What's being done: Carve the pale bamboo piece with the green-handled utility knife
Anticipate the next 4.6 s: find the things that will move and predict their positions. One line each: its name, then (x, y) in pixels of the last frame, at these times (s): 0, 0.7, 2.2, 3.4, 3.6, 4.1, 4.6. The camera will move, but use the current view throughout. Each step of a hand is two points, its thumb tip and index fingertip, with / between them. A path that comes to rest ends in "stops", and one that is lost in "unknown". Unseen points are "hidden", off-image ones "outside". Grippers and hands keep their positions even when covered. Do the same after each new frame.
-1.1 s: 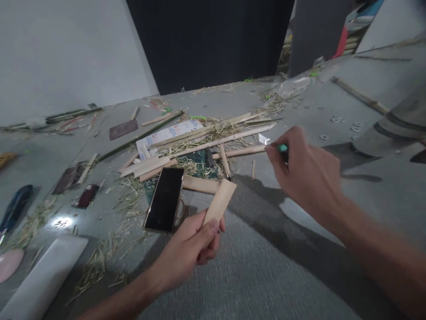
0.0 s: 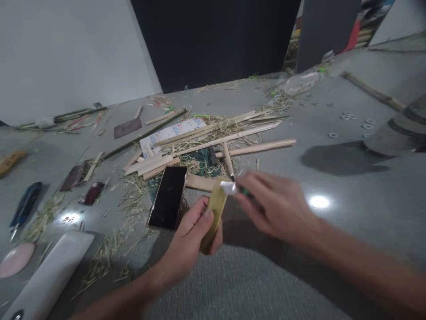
pale flat bamboo piece: (214, 213) (212, 212) (226, 227) (211, 216) (209, 214) (209, 220) (209, 209)
green-handled utility knife: (245, 191) (236, 208) (273, 167) (276, 166) (243, 204) (240, 202) (249, 189)
left hand: (216, 210)/(221, 224) (210, 205)/(219, 210) (220, 221)/(225, 232) (211, 208)/(213, 222) (213, 208)/(216, 218) (213, 201)/(220, 225) (210, 199)/(211, 222)
right hand: (239, 190)/(238, 188) (225, 212)/(230, 209) (256, 164)/(258, 165) (261, 163)/(262, 164) (234, 208)/(234, 204) (231, 205)/(234, 198) (244, 176)/(246, 173)

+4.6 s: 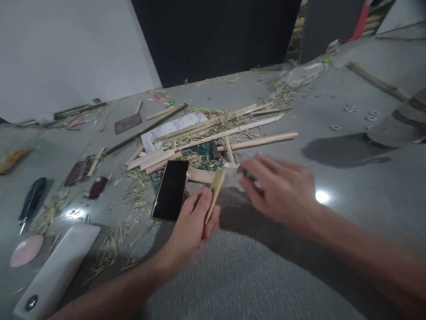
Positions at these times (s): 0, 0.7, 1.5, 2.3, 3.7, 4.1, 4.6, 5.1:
pale flat bamboo piece: (212, 200) (212, 210) (214, 209) (213, 208) (213, 210) stops
green-handled utility knife: (252, 180) (239, 202) (249, 186) (239, 198) (244, 190) (242, 193) (246, 188) (248, 190)
left hand: (212, 190)/(214, 212) (220, 203)/(221, 218) (233, 219)/(223, 227) (221, 203)/(223, 217) (216, 204)/(224, 219) (225, 206)/(222, 224) (223, 203)/(225, 220) (229, 209)/(220, 219)
right hand: (246, 168)/(249, 165) (230, 205)/(233, 201) (243, 174)/(249, 173) (229, 201)/(233, 199) (234, 194)/(234, 192) (233, 195)/(237, 192) (235, 190)/(242, 185) (237, 192)/(240, 186)

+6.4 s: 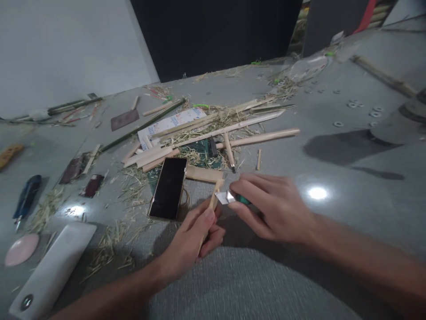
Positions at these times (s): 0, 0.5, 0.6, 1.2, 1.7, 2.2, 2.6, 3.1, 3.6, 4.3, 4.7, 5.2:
pale flat bamboo piece: (210, 212) (211, 211) (212, 211) (215, 221) (208, 212) (210, 214) (211, 217) (212, 217) (215, 225) (213, 199) stops
green-handled utility knife: (241, 199) (237, 207) (239, 201) (267, 157) (241, 198) (235, 208) (246, 187) (276, 154) (252, 205) (263, 202) stops
left hand: (215, 205)/(219, 226) (222, 209)/(221, 213) (223, 209)/(219, 219) (213, 211)/(222, 235) (205, 194)/(217, 210) (210, 201)/(220, 228) (211, 198)/(221, 228) (211, 199)/(222, 223) (202, 191)/(232, 222) (211, 209)/(196, 191) stops
right hand: (231, 202)/(233, 198) (225, 212)/(232, 206) (229, 202)/(236, 197) (253, 158)/(256, 157) (231, 203)/(232, 198) (227, 210)/(234, 204) (234, 191)/(238, 186) (262, 151)/(263, 153) (234, 217)/(219, 189) (240, 201)/(238, 192) (238, 204)/(238, 194) (238, 203)/(238, 195)

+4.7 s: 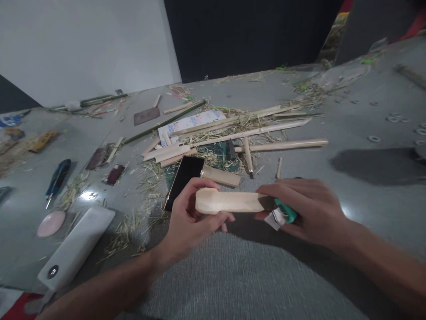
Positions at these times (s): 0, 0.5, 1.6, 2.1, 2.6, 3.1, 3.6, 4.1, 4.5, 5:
pale flat bamboo piece: (233, 202) (234, 200) (224, 207) (223, 205) (220, 202) (218, 200) (218, 199) (221, 199) (222, 200) (232, 211)
green-handled utility knife: (286, 212) (286, 212) (250, 213) (246, 217) (244, 212) (242, 212) (242, 209) (241, 212) (243, 209) (263, 210)
left hand: (231, 210)/(216, 192) (232, 211)/(215, 189) (237, 222)/(230, 208) (252, 224)/(230, 209) (248, 216)/(227, 210) (245, 210)/(230, 208) (242, 204)/(228, 209) (249, 214)/(234, 205) (245, 208)/(232, 211) (242, 222)/(241, 228)
right hand: (259, 210)/(259, 200) (259, 210)/(259, 201) (243, 219)/(240, 212) (245, 224)/(234, 212) (240, 220)/(233, 206) (241, 218)/(235, 202) (242, 216)/(235, 197) (241, 217)/(232, 204) (241, 216)/(234, 200) (246, 214)/(245, 184)

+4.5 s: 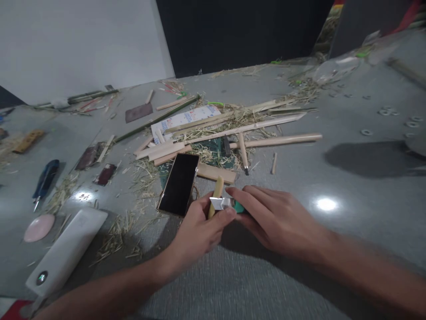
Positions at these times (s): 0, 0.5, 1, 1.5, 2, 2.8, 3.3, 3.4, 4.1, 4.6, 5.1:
pale flat bamboo piece: (216, 198) (226, 209) (217, 232) (216, 239) (217, 237) (218, 234) (217, 232) (217, 233) (217, 234) (219, 236) (227, 266)
green-handled utility knife: (238, 206) (258, 207) (263, 234) (262, 238) (262, 234) (260, 231) (261, 228) (261, 228) (263, 230) (288, 237) (281, 249)
left hand: (239, 205)/(227, 209) (236, 221)/(236, 225) (193, 168)/(187, 154) (196, 168)/(191, 148) (196, 173)/(188, 148) (194, 171)/(179, 144) (179, 198)/(180, 153) (179, 200)/(181, 154) (182, 176)/(182, 159) (241, 246)/(252, 225) (236, 254)/(253, 251)
right hand: (236, 214)/(228, 198) (241, 211)/(240, 181) (254, 216)/(242, 221) (255, 218)/(243, 226) (254, 217)/(242, 223) (254, 217)/(241, 221) (256, 218)/(239, 221) (256, 218)/(239, 221) (256, 216)/(241, 220) (263, 224)/(257, 226) (257, 250)/(257, 246)

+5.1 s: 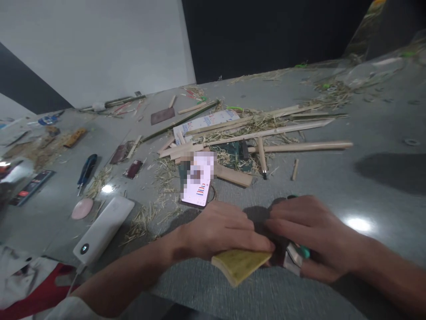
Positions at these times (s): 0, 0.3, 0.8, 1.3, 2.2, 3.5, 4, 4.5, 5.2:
pale flat bamboo piece: (244, 261) (246, 265) (249, 274) (252, 273) (233, 244) (231, 243) (234, 220) (243, 199) (241, 187)
green-handled utility knife: (301, 252) (296, 253) (291, 254) (291, 254) (280, 243) (277, 242) (276, 228) (280, 216) (265, 214)
left hand: (254, 252)/(271, 251) (258, 254)/(269, 252) (262, 252)/(270, 255) (258, 249)/(267, 251) (212, 169)/(209, 150) (210, 175)/(212, 151) (218, 174)/(218, 156) (249, 209)/(254, 210) (247, 184)/(245, 192)
right hand: (275, 250)/(275, 246) (277, 254)/(280, 252) (278, 255)/(284, 254) (279, 258)/(281, 256) (266, 246)/(260, 236) (262, 247)/(261, 237) (262, 231)/(258, 221) (259, 222)/(260, 209) (255, 219)/(259, 217)

